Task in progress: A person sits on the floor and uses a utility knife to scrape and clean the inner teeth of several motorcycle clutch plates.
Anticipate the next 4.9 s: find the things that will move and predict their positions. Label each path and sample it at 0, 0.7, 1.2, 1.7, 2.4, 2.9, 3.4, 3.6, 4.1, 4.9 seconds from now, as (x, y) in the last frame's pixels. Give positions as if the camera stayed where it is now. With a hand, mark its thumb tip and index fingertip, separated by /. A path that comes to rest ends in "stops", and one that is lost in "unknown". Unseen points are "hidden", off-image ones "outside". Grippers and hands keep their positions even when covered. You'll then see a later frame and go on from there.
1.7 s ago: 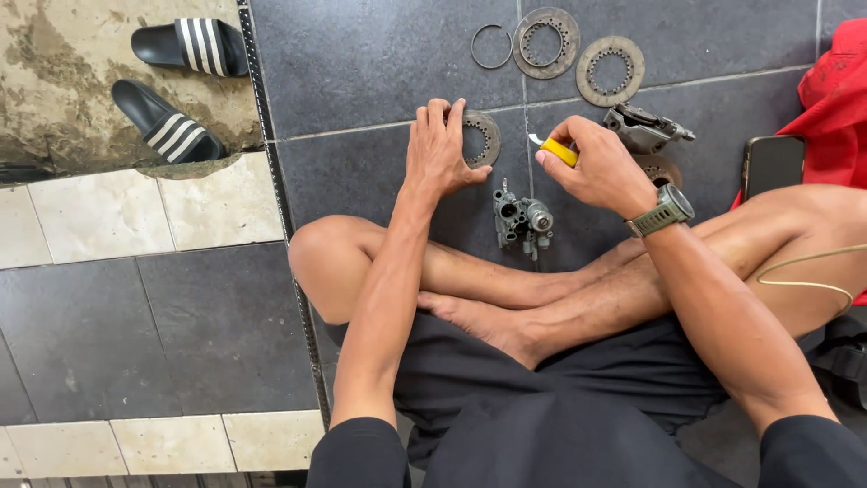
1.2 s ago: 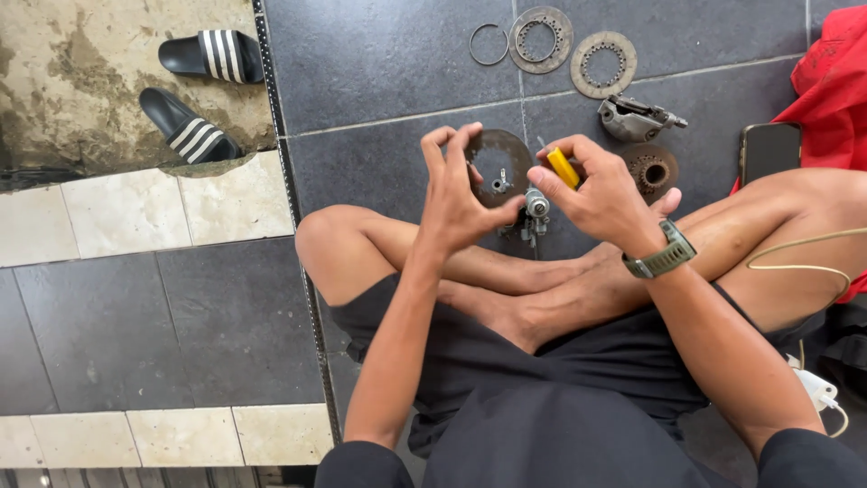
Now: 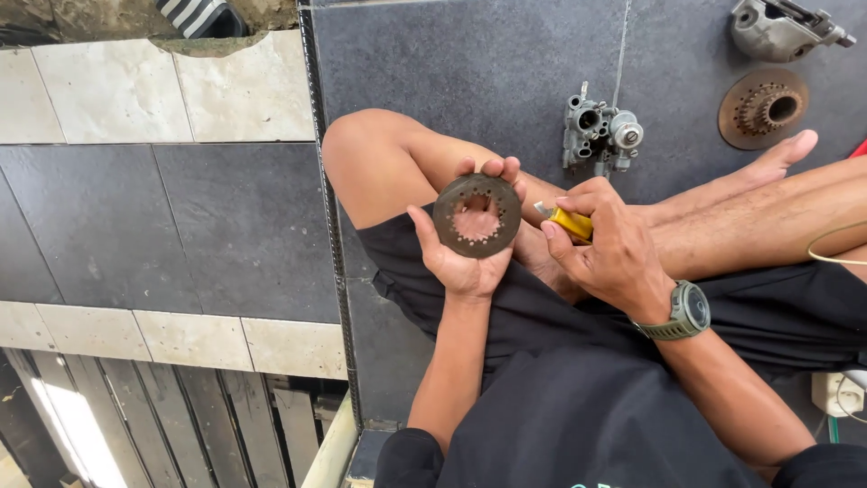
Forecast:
yellow utility knife: (569, 221) (547, 211) (541, 206) (538, 210) (536, 205) (536, 210) (536, 205) (535, 211) (539, 207) (539, 203)
left hand: (407, 209)/(468, 158) (423, 191)/(470, 152) (424, 192)/(470, 153) (424, 189)/(467, 151) stops
right hand: (547, 224)/(561, 198) (535, 211)/(548, 208) (533, 205)/(550, 208) (533, 210)/(548, 214) (530, 206)/(545, 208) (530, 211)/(545, 213) (533, 206)/(546, 210) (532, 213)/(547, 218) (534, 208)/(550, 213) (533, 203)/(549, 208)

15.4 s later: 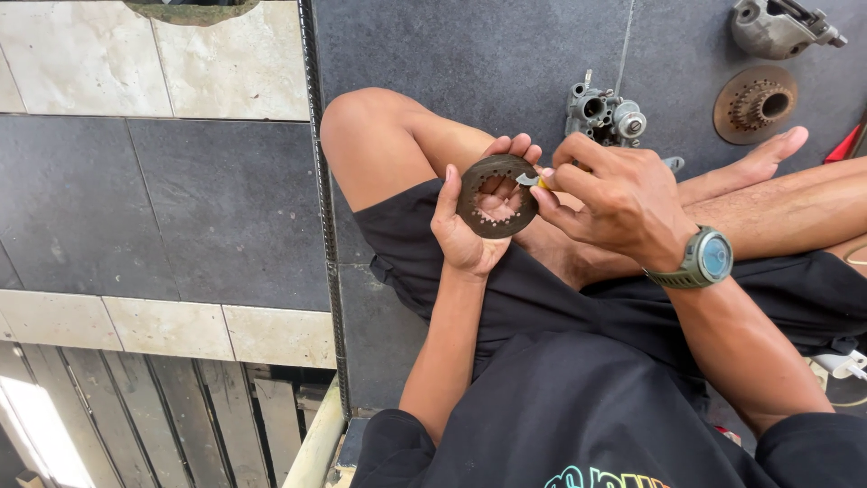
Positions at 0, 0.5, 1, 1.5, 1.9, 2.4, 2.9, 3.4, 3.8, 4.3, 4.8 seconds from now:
left hand: (445, 169)/(503, 136) (445, 169)/(501, 136) (445, 189)/(501, 134) (455, 176)/(498, 140) (447, 179)/(500, 137) (438, 174)/(500, 138) (442, 167)/(504, 134) (444, 169)/(505, 135) (446, 169)/(507, 135) (447, 164)/(506, 139) (454, 167)/(513, 142)
right hand: (545, 176)/(563, 187) (556, 178)/(571, 184) (543, 171)/(557, 180) (547, 171)/(559, 178) (551, 177)/(563, 183) (551, 180)/(564, 186) (555, 181)/(569, 187) (555, 180)/(565, 185) (539, 164)/(554, 170) stops

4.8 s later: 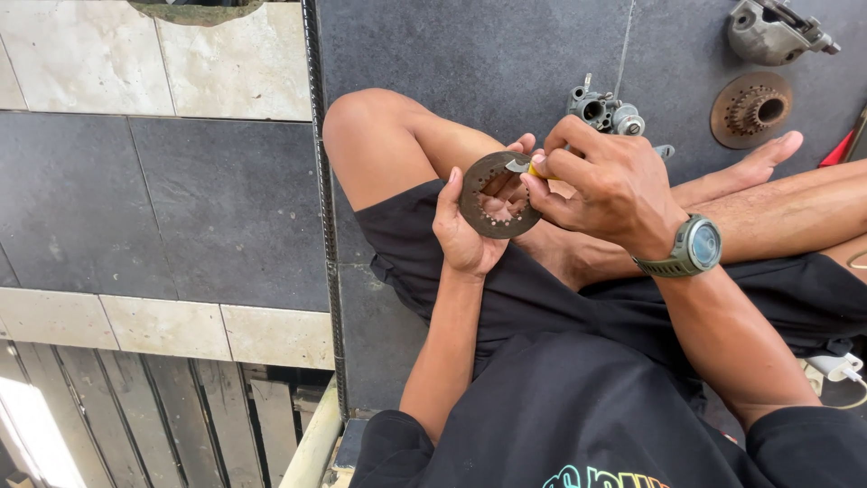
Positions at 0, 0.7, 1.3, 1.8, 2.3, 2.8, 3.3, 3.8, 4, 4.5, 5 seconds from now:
yellow utility knife: (534, 169) (539, 179) (545, 177) (549, 183) (551, 178) (548, 182) (549, 183) (550, 175) (549, 181) (542, 184) (539, 185)
left hand: (452, 167)/(512, 144) (455, 174)/(514, 148) (465, 172)/(508, 156) (462, 172)/(517, 149) (466, 174)/(515, 148) (464, 172)/(514, 148) (462, 174)/(512, 148) stops
right hand: (539, 161)/(552, 171) (545, 173)/(557, 181) (545, 168)/(562, 181) (546, 179)/(559, 185) (547, 173)/(560, 178) (545, 177)/(559, 183) (545, 180)/(562, 187) (548, 171)/(562, 176) (547, 176)/(561, 185) (536, 184)/(553, 190) (533, 184)/(550, 191)

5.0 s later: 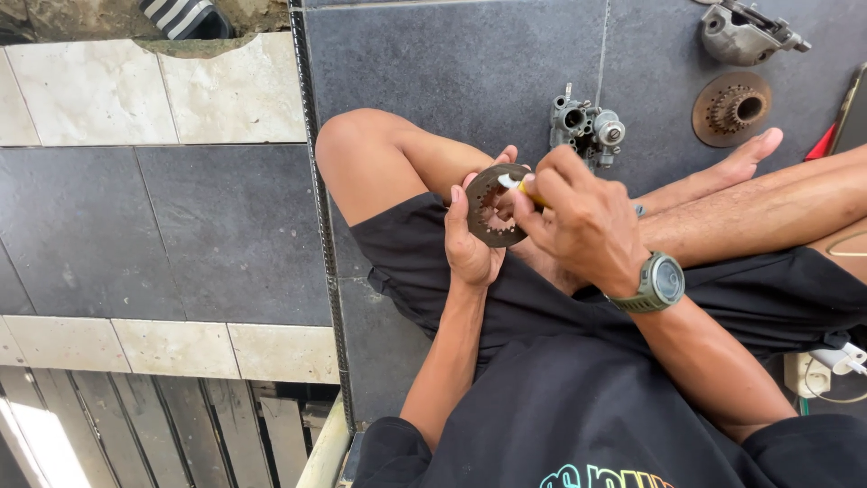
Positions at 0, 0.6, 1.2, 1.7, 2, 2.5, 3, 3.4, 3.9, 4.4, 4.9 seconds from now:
dark brown toothed clutch plate: (501, 206) (499, 205) (500, 203) (492, 189) (485, 176) (488, 177) (493, 185) stops
yellow utility knife: (526, 188) (522, 185) (516, 188) (513, 178) (507, 170) (507, 169) (513, 169) (501, 180) (505, 171) stops
left hand: (457, 187)/(491, 161) (446, 187)/(496, 156) (447, 187)/(493, 157) (430, 183)/(486, 139) (433, 178)/(473, 128) (435, 175)/(479, 118) (439, 180)/(490, 134) (436, 178)/(491, 133) (437, 180)/(488, 135) (436, 176)/(494, 136) (436, 178)/(494, 142)
right hand: (519, 188)/(537, 194) (515, 186)/(535, 191) (508, 188)/(531, 193) (501, 178)/(522, 180) (502, 174)/(519, 182) (504, 181)/(516, 177) (512, 175)/(515, 168) (498, 184)/(503, 178) (506, 178)/(509, 173) stops

